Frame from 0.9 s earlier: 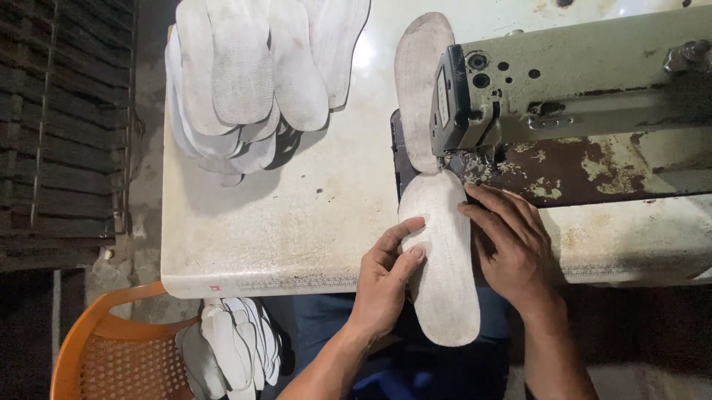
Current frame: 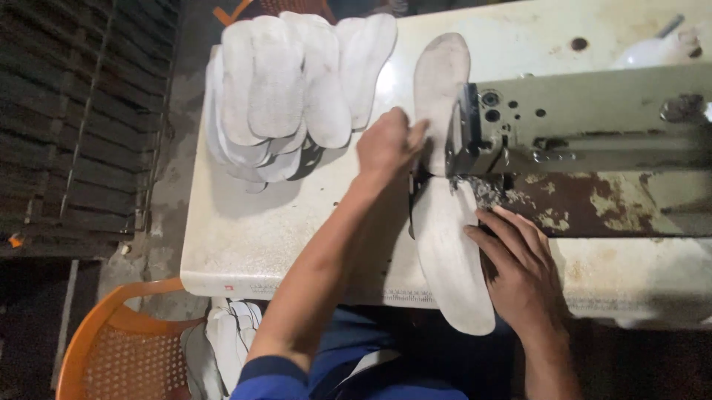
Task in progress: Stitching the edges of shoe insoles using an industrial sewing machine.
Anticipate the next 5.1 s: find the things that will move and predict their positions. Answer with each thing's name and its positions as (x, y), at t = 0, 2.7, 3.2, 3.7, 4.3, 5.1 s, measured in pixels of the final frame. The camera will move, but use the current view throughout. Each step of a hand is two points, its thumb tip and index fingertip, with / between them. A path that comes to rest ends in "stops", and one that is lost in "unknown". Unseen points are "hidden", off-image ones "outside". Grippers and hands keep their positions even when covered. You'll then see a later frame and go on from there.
dingy off-white insole: (452, 253) hidden hidden (399, 191) (424, 145) (428, 131)
white insole: hidden (160, 368) (271, 302) (373, 311) (424, 301) (464, 284)
left hand: (425, 122)/(405, 132) (167, 366)/(163, 366) (260, 316)/(244, 278) (366, 314)/(372, 293) (413, 301)/(426, 289) (447, 286)/(459, 263)

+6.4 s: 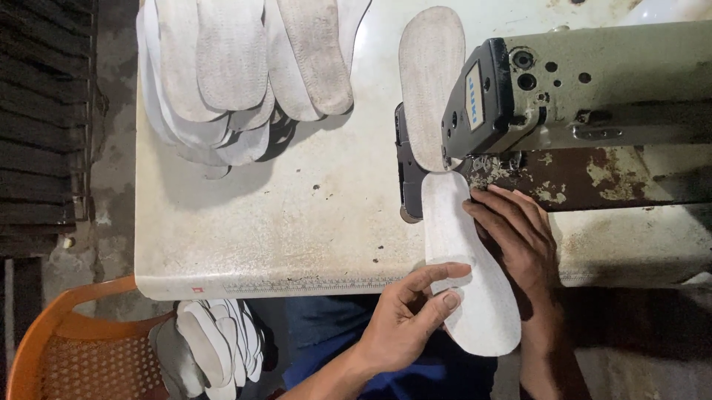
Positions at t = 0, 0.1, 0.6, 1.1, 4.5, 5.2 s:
white insole: (467, 264) (468, 264) (464, 249) (458, 240) (455, 168) (459, 161)
speckled white insole: hidden hidden hidden hidden (118, 325) (404, 299)
left hand: (454, 295)/(466, 271) (455, 293)/(467, 270) (450, 275)/(462, 256) (401, 125)/(392, 121) (118, 352)/(120, 349) (378, 308)/(389, 294)
right hand: (475, 223)/(465, 204) (475, 223)/(465, 204) (470, 234)/(459, 212) (468, 231)/(452, 216) (508, 241)/(487, 198) (491, 222)/(482, 201)

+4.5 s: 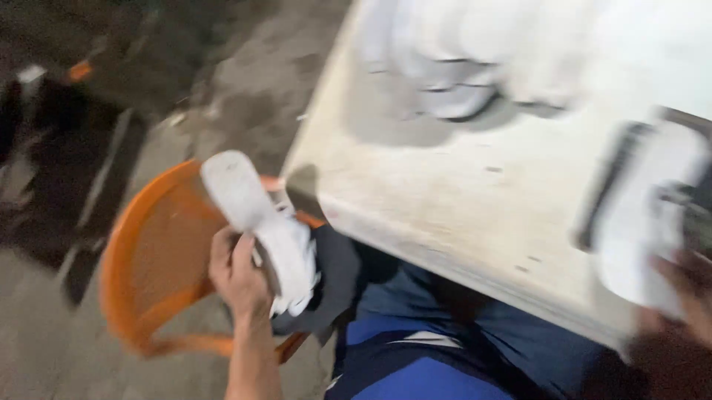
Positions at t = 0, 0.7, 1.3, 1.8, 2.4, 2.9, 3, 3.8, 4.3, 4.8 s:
white insole: (645, 217) outside outside outside outside outside outside outside stops
speckled white insole: (254, 213) (542, 322) (575, 355) (562, 338) (568, 337) (572, 331) (573, 331) (604, 337) (665, 336) (689, 318)
left hand: (246, 236)/(248, 234) (513, 318)/(525, 309) (548, 344)/(558, 338) (543, 325)/(546, 312) (547, 322)/(551, 308) (549, 321)/(554, 306) (551, 320)/(556, 305) (578, 327)/(583, 310) (620, 317)/(622, 299) (655, 316)/(658, 291)
right hand: (647, 316)/(655, 263) (703, 295)/outside outside outside outside outside outside outside outside outside

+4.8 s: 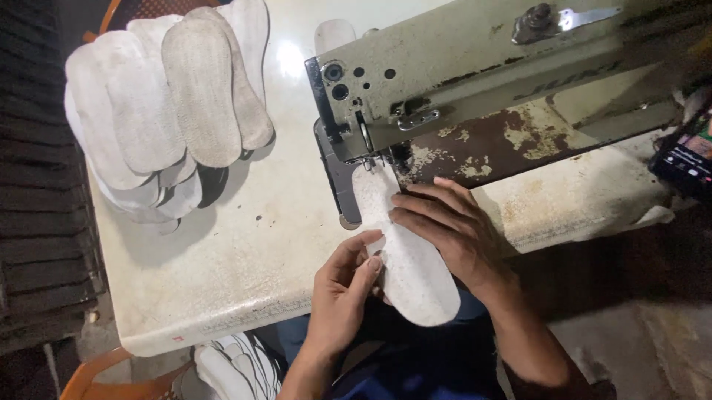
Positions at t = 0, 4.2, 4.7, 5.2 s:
speckled white insole: (400, 242) hidden (330, 161) (324, 156)
white insole: hidden (216, 375) outside (136, 345)
left hand: (378, 259)/(381, 234) (238, 378)/(240, 382) outside (165, 375)/(172, 379)

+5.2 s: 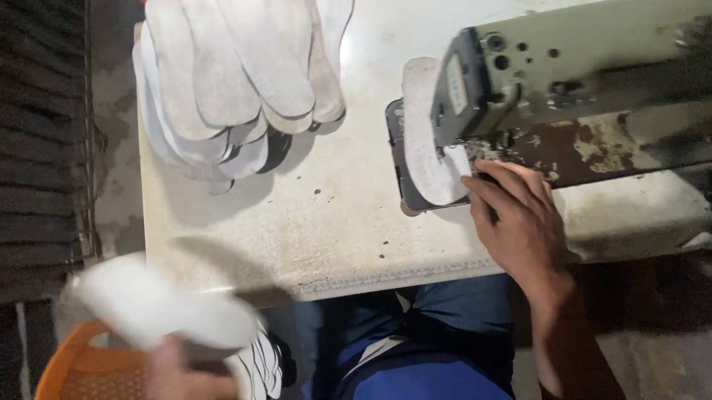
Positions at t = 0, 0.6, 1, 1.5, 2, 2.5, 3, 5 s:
speckled white insole: (426, 133) (460, 165) (458, 164) (460, 157) (455, 146) stops
white insole: (165, 306) (433, 270) (451, 279) (470, 272) (479, 259) (481, 249) (477, 232) (455, 201)
left hand: (192, 342)/(197, 348) (423, 295)/(423, 273) (440, 305)/(441, 287) (454, 294)/(457, 276) (463, 278)/(464, 259) (464, 270)/(463, 248) (459, 252)/(458, 231) (122, 166)/(143, 178)
right hand: (475, 191)/(465, 180) (487, 194)/(485, 178) (488, 196)/(482, 179) (491, 193)/(485, 179) (491, 193)/(481, 180) (486, 198)/(478, 182) (483, 211)/(471, 191) (488, 221)/(472, 200)

